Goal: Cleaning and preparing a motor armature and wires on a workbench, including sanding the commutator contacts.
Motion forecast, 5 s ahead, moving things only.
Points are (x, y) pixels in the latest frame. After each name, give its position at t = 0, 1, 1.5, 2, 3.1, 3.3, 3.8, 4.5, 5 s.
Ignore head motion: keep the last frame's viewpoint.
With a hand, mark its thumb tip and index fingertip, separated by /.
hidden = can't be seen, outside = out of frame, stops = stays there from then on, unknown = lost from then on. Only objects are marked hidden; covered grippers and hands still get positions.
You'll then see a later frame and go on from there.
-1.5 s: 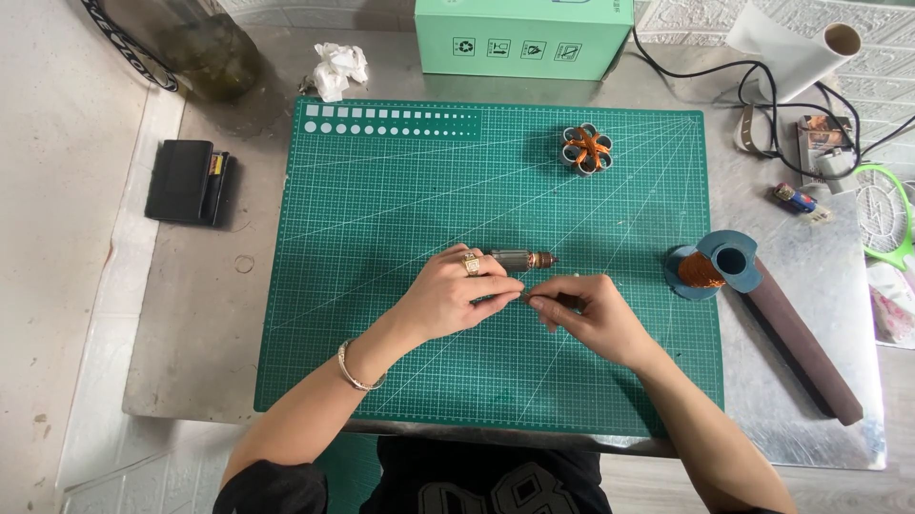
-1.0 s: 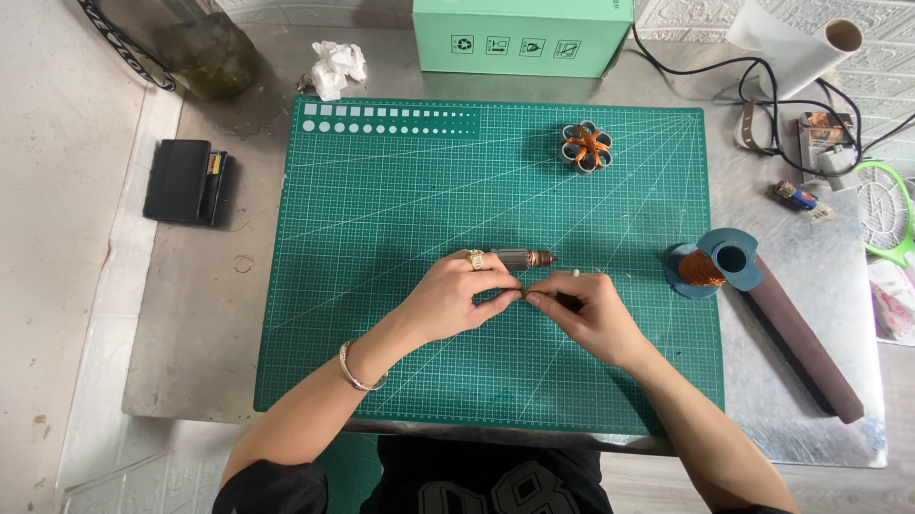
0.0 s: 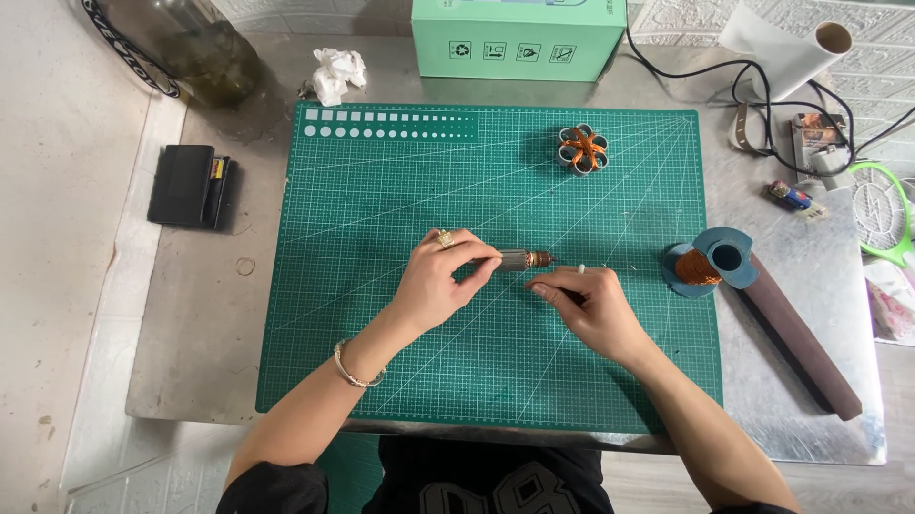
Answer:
left hand: (494, 258)/(498, 261) (505, 285)/(503, 289) (500, 278)/(498, 282) (520, 298)/(524, 275) (512, 289)/(509, 291) (506, 285)/(504, 287) (517, 294)/(514, 296) (499, 290)/(496, 296) (454, 247)/(454, 253)
right hand: (536, 283)/(524, 286) (537, 296)/(524, 304) (542, 291)/(531, 298) (534, 296)/(523, 301) (529, 294)/(520, 297) (534, 293)/(526, 298) (527, 298)/(520, 307) (525, 300)/(514, 309) (547, 281)/(535, 286)

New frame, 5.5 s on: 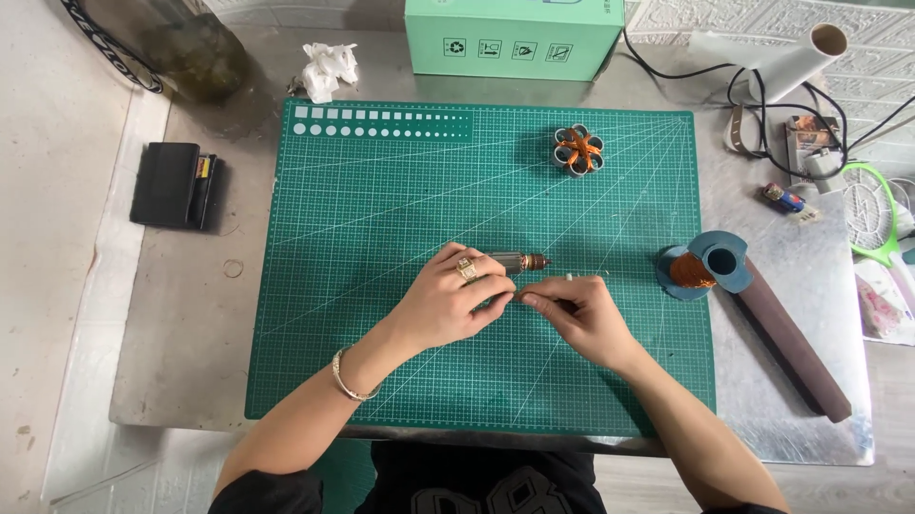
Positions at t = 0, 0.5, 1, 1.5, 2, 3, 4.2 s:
thin copper wire: (545, 290) (536, 299) (538, 295) (566, 277) (547, 286) (580, 261) (550, 289)
left hand: (510, 288)/(509, 291) (502, 299)/(503, 301) (491, 288)/(487, 290) (410, 224)/(408, 229) (502, 286)/(502, 284) (479, 270)/(474, 274) (517, 295)/(517, 287)
right hand: (525, 296)/(511, 297) (519, 305)/(504, 309) (519, 300)/(505, 302) (561, 280)/(549, 280) (527, 292)/(515, 294) (572, 266)/(563, 252) (532, 296)/(518, 297)

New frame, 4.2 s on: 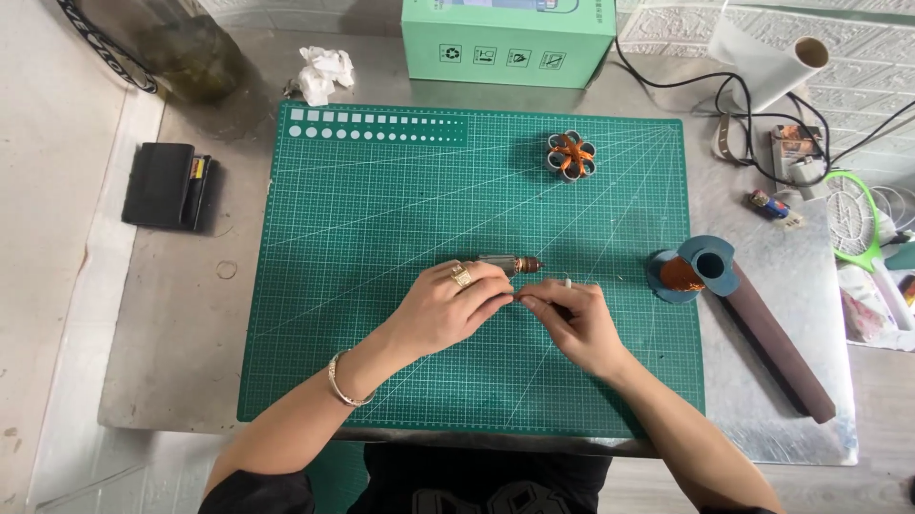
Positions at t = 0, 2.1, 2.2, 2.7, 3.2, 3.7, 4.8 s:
thin copper wire: (543, 291) (560, 276) (561, 274) (559, 273) (560, 275) (564, 274) (564, 266)
left hand: (511, 296)/(510, 289) outside outside unknown
right hand: (526, 298)/(512, 299) (545, 284)/(537, 275) (545, 284)/(537, 274) (543, 284)/(535, 273) (547, 281)/(537, 272) (551, 273)/(545, 272) (553, 264)/(548, 263)

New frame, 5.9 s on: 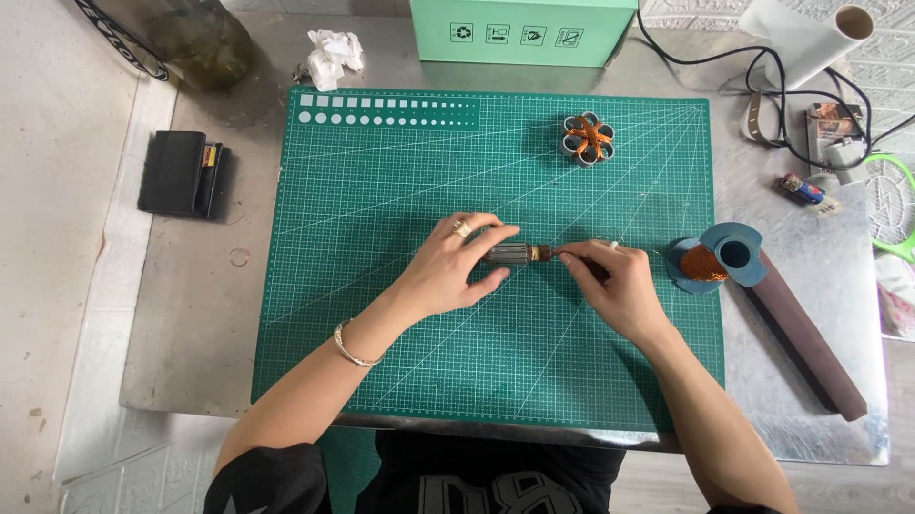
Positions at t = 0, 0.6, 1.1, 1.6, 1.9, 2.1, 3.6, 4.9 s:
thin copper wire: (576, 254) (572, 255) (573, 254) (573, 257) (568, 259) (565, 261) (572, 257) (560, 269)
left hand: (505, 268)/(514, 234) (506, 267)/(519, 243) (506, 267)/(520, 243) (506, 267)/(518, 243) (506, 268)/(519, 243) (507, 269)/(519, 244) (507, 270)/(518, 247) (504, 270)/(510, 275)
right hand: (565, 253)/(557, 253) (557, 256)/(552, 255) (561, 256)/(554, 250) (561, 257)/(559, 253) (555, 262)/(550, 255) (552, 265)/(547, 258) (558, 263)/(556, 258) (534, 288)/(526, 286)

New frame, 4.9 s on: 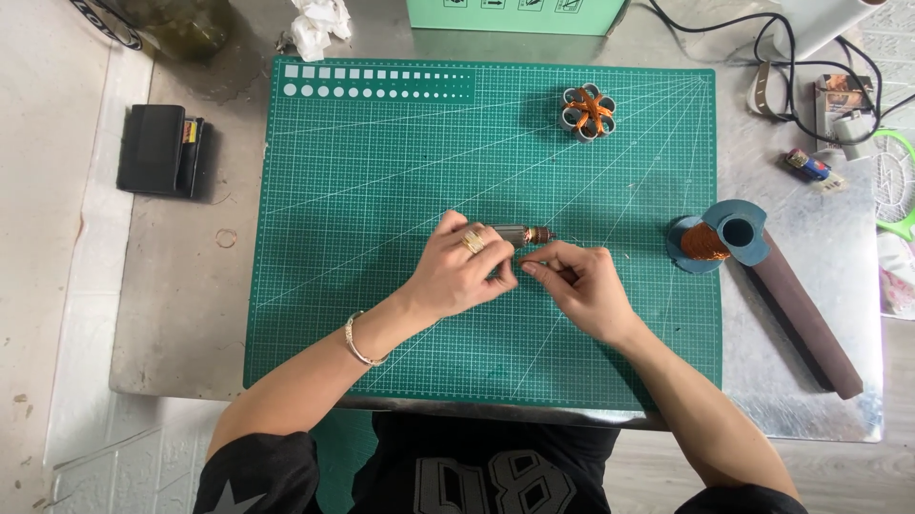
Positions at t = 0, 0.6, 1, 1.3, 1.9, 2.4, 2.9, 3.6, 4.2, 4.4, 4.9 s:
thin copper wire: (559, 248) (559, 246) (559, 249) (572, 249) (561, 242) (561, 243) (559, 245) (571, 244) (563, 246) (573, 246) (583, 226)
left hand: (501, 250)/(507, 255) (519, 258)/(521, 256) (515, 261)/(516, 264) (506, 249)/(506, 250) (513, 262)/(513, 264) (506, 260)/(507, 262) (510, 267)/(511, 268) (487, 248)/(489, 250) (515, 263)/(513, 264) (508, 250)/(511, 240) (519, 251)/(523, 218)
right hand: (532, 268)/(524, 266) (534, 266)/(528, 262) (535, 270)/(526, 267) (548, 260)/(541, 256) (532, 271)/(525, 266) (532, 273)/(524, 266) (529, 275)/(521, 270) (543, 264)/(534, 262) (534, 269)/(524, 267) (551, 258)/(543, 256) (561, 241)/(563, 237)

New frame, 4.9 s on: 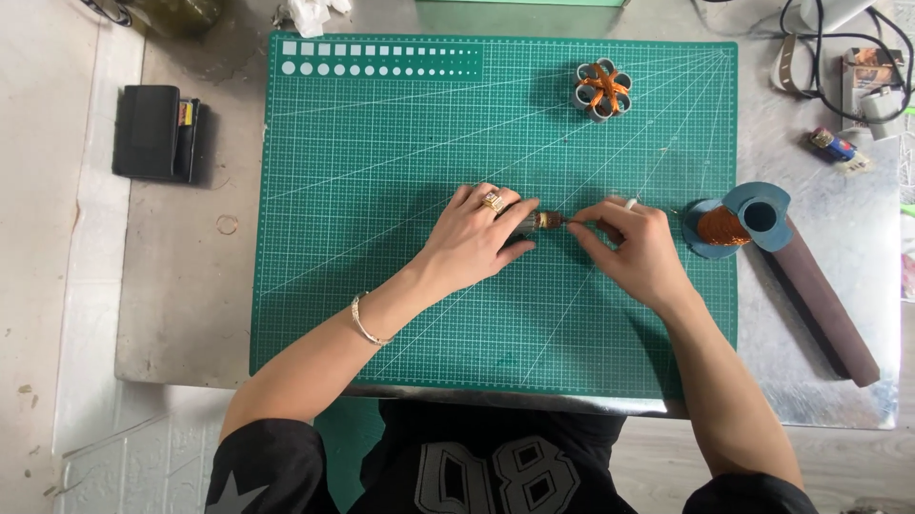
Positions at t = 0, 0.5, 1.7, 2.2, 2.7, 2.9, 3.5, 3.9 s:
thin copper wire: (598, 211) (599, 204) (606, 190) (613, 191) (613, 189) (613, 188) (609, 201) (613, 188)
left hand: (529, 237)/(534, 203) (522, 239)/(529, 209) (520, 240)/(528, 209) (523, 240)/(529, 209) (523, 240)/(528, 210) (522, 240)/(528, 211) (531, 237)/(542, 221) (537, 237)/(544, 230)

